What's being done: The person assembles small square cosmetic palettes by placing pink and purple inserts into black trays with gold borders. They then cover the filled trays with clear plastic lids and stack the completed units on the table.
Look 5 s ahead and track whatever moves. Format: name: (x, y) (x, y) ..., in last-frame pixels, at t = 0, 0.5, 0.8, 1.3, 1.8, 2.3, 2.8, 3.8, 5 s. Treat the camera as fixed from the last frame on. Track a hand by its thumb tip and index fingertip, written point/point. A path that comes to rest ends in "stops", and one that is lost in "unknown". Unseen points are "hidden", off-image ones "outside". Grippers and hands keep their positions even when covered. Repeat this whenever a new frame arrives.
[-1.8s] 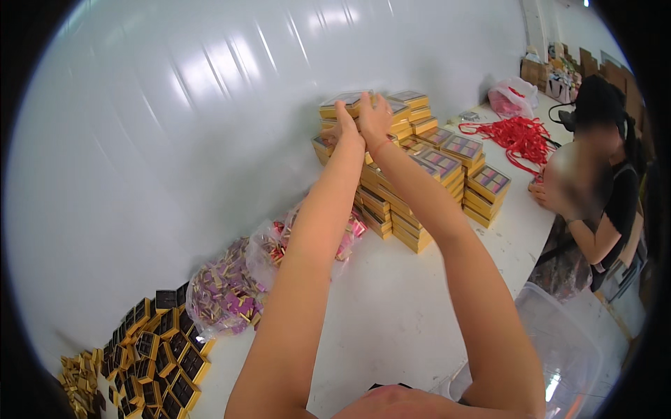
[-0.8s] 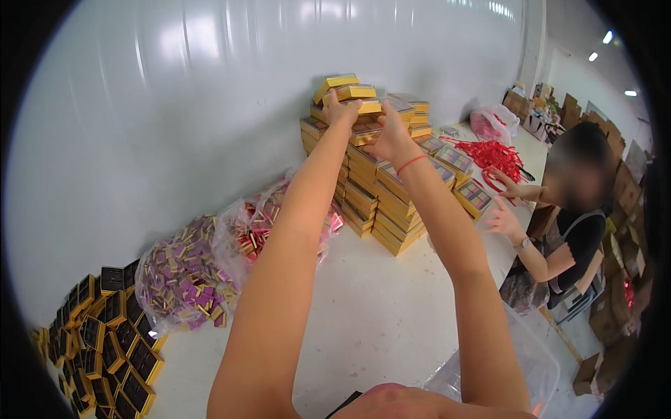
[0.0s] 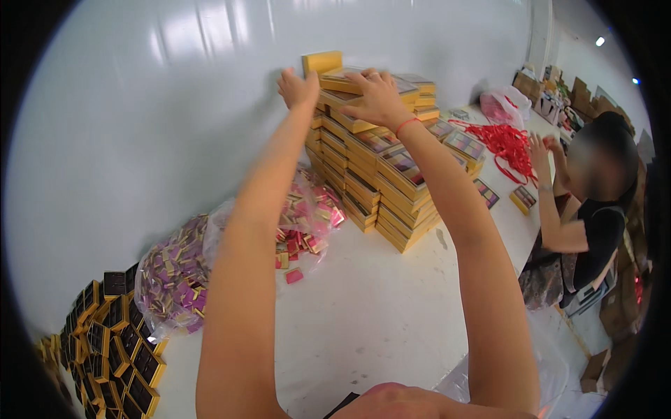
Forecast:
gold palette with clear lid: (323, 63) (324, 58) (341, 60) (337, 66) (327, 71) (317, 79) (317, 79) (317, 79) hidden
small stack of gold palettes: (342, 84) (335, 85) (334, 90) (327, 88) (332, 91) (313, 97) (313, 97) (313, 97) hidden
black tray with gold border: hidden hidden hidden hidden hidden hidden outside outside (300, 417)
left hand: (312, 73)/(289, 69) (320, 64)/(312, 65) (314, 56)/(308, 66) (323, 57)/(309, 69) (316, 68)/(297, 84) (333, 96)/(308, 100) (331, 155)/(323, 161) outside (174, 383)/(161, 372)
right hand: (342, 107)/(346, 75) (342, 102)/(339, 76) (340, 106)/(341, 76) (331, 99)/(331, 72) (404, 64)/(410, 82) (409, 66)/(408, 79) (472, 209)/(459, 176) outside (330, 418)/(318, 381)

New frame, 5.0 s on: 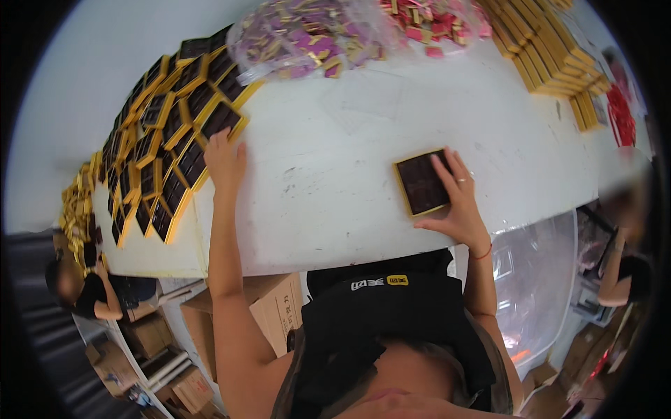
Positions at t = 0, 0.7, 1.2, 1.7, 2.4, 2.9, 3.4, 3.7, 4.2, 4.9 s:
black tray with gold border: (424, 183) (414, 187) (415, 186) (437, 175) (410, 190) (426, 185) (427, 180) (424, 181) (432, 180) (439, 172)
black tray with gold border: (222, 123) (358, 199) (359, 200) (359, 200) (360, 203) (378, 193) (378, 193) (373, 192) (387, 183) (387, 183)
black tray with gold border: (193, 164) (193, 164) (196, 159) (282, 203) (304, 212) (316, 214) (321, 207) (320, 203) (331, 197) (331, 197)
black tray with gold border: (174, 192) (174, 192) (174, 192) (174, 192) (174, 192) (174, 192) (174, 192) (174, 192) (229, 195) (286, 212)
left hand: (243, 146)/(232, 132) (362, 233)/(365, 225) (220, 175)/(204, 160) (301, 238)/(297, 224) (330, 242)/(303, 206) (319, 248)/(298, 237) (345, 240)/(326, 185) (326, 215)/(290, 173) (255, 208)/(232, 189) (315, 240)/(280, 190)
right hand: (421, 214)/(438, 159) (402, 225)/(419, 172) (431, 216)/(418, 164) (431, 214)/(446, 153) (407, 231)/(403, 173) (412, 221)/(417, 165) (417, 217)/(424, 157) (434, 193)/(446, 138) (435, 190)/(447, 145) (431, 188)/(439, 138)

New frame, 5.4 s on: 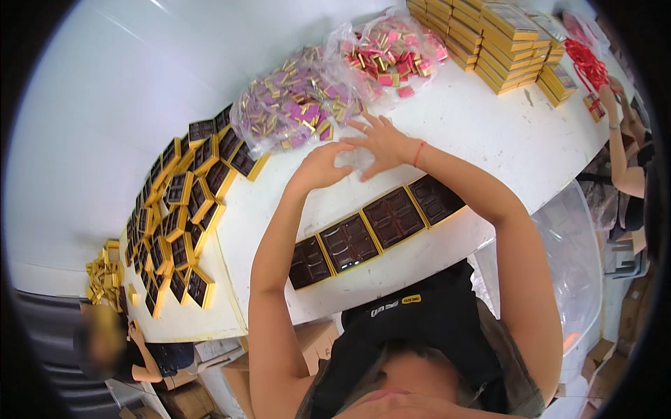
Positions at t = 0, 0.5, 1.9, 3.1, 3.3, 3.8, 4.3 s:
clear plastic lids: (359, 157) (450, 123) stops
purple and gold insert: hidden (299, 120) (287, 260) (293, 259) stops
purple and gold insert: hidden hidden hidden (319, 131) (315, 146) (317, 236) (334, 238)
purple and gold insert: hidden hidden hidden (333, 135) (346, 173) (361, 229) (359, 245)
left hand: (350, 165)/(348, 142) (306, 123)/(302, 119) (320, 286)/(294, 253) (321, 135)/(317, 128) (315, 151)/(314, 144) (316, 242)/(314, 243) (329, 242)/(326, 236)
right hand: (368, 180)/(344, 139) (430, 142)/(428, 101) (323, 267)/(308, 259) (331, 147)/(341, 138) (352, 166)/(347, 169) (370, 232)/(365, 221) (368, 247)/(357, 244)

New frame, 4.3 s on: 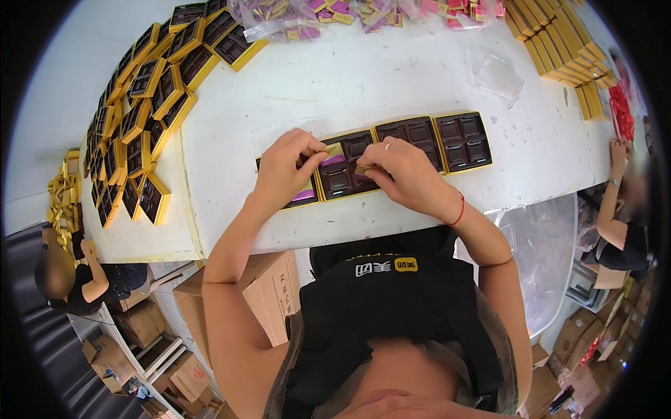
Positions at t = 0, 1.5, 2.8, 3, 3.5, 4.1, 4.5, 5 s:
purple and gold insert: hidden (316, 123) (388, 137) (386, 139) (396, 143) stops
purple and gold insert: hidden (329, 4) (435, 158) (443, 152) (421, 165) (420, 167) (426, 167) (426, 167)
purple and gold insert: hidden hidden hidden hidden hidden hidden (320, 17) (356, 34)
left hand: (322, 157)/(320, 149) (331, 96)/(332, 72) (388, 139)/(377, 132) (387, 148)/(384, 128) (387, 194)/(393, 144) (335, 25)/(326, 14) (326, 20)/(313, 7) (368, 34)/(369, 38)
right hand: (371, 174)/(360, 167) (336, 9)/(335, 6) (439, 169)/(444, 158) (443, 161)/(450, 144) (429, 171)/(421, 157) (419, 195)/(417, 159) (438, 175)/(445, 152) (456, 157)/(460, 136)

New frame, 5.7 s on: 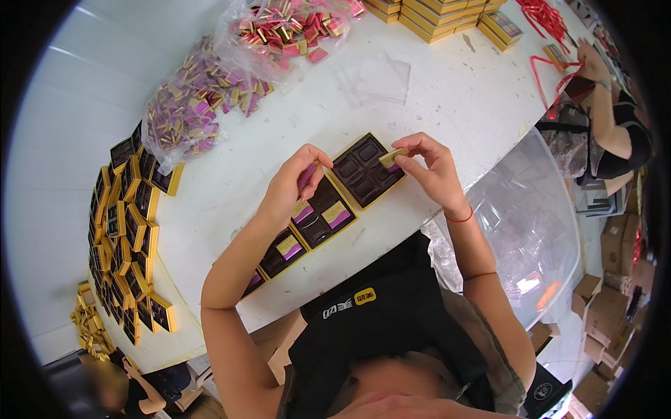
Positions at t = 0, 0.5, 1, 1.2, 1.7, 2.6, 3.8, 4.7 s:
purple and gold insert: (307, 177) (345, 180) (350, 171) (355, 169) (349, 171) stops
purple and gold insert: (393, 159) (381, 178) stops
pink and gold insert: hidden hidden hidden hidden hidden (206, 223) (235, 290) hidden
pink and gold insert: hidden hidden hidden hidden hidden (258, 113) (240, 258) hidden
left hand: (318, 156)/(329, 167) (350, 166)/(345, 163) (356, 193)/(353, 169) (358, 217)/(356, 176) (297, 52)/(293, 45) (238, 221)/(224, 194) (267, 290)/(247, 275) (301, 70)/(292, 62)
right hand: (399, 159)/(393, 143) (389, 175)/(386, 167) (391, 192)/(386, 171) (394, 195)/(388, 175) (320, 45)/(319, 36) (274, 110)/(256, 111) (255, 253)/(247, 249) (321, 60)/(323, 49)

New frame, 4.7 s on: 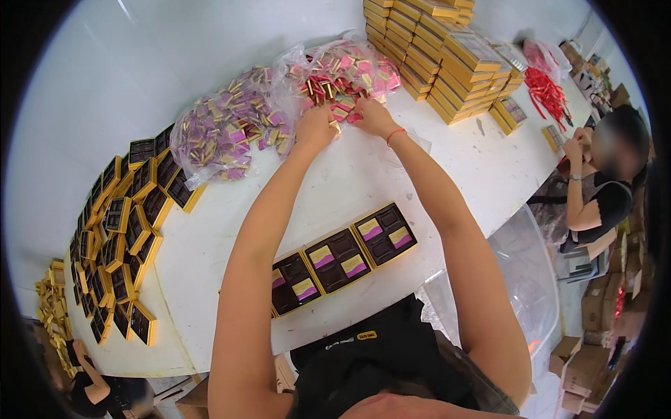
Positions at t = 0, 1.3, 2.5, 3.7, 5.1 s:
pink and gold insert: (334, 128) (286, 295) stops
pink and gold insert: (354, 116) (291, 263) (301, 271) stops
pink and gold insert: hidden hidden hidden (335, 270) (325, 284)
pink and gold insert: hidden hidden (362, 97) (345, 243) (337, 255)
left hand: (336, 128)/(329, 117) (293, 306)/(279, 294) (348, 146)/(349, 137) (328, 270)/(328, 268) (330, 112)/(326, 108)
right hand: (354, 122)/(357, 111) (295, 257)/(291, 250) (354, 103)/(356, 102) (350, 244)/(338, 240) (348, 99)/(346, 99)

